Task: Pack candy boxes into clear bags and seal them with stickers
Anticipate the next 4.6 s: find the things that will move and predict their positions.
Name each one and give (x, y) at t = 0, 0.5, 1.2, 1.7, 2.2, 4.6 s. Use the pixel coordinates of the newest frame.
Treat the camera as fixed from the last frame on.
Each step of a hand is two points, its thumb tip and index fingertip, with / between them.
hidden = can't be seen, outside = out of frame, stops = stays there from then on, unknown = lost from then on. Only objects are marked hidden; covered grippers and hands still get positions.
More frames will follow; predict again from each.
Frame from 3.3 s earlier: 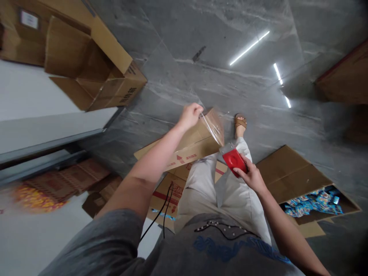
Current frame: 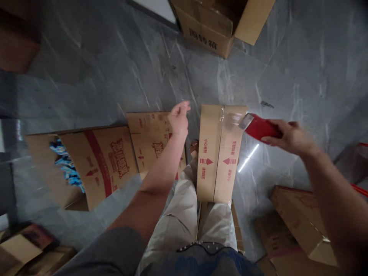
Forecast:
brown cardboard box with red print: (220, 153) (220, 153) (220, 153) (218, 150) (221, 146) outside
red tape dispenser: (260, 128) (274, 104) (268, 101) (251, 88) (252, 110) outside
left hand: (189, 104)/(193, 105) (197, 99)/(199, 97) (202, 99)/(196, 93) (219, 103)/(207, 97) (192, 98)/(207, 105) outside
right hand: (264, 133)/(270, 116) (274, 109)/(283, 99) (262, 105)/(260, 98) (242, 102)/(243, 100) (247, 119)/(241, 118) outside

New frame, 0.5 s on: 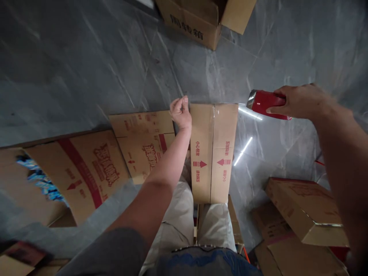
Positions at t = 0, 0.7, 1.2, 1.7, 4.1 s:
brown cardboard box with red print: (212, 153) (212, 153) (212, 151) (215, 148) outside
red tape dispenser: (267, 103) (261, 100) (243, 85) (244, 110) outside
left hand: (184, 100)/(186, 98) (190, 100)/(182, 94) (208, 104)/(194, 97) (177, 100)/(196, 107) outside
right hand: (268, 109)/(277, 98) (255, 105)/(253, 97) (234, 101)/(235, 98) (239, 120)/(233, 119) outside

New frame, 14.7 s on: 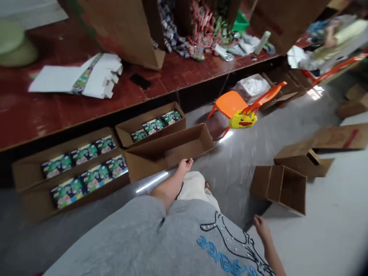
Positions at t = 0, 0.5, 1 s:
brown cardboard box with red print: (170, 152) (164, 147) (163, 132)
left hand: (185, 155)/(188, 156) (175, 150)/(177, 153) (170, 136)/(170, 140)

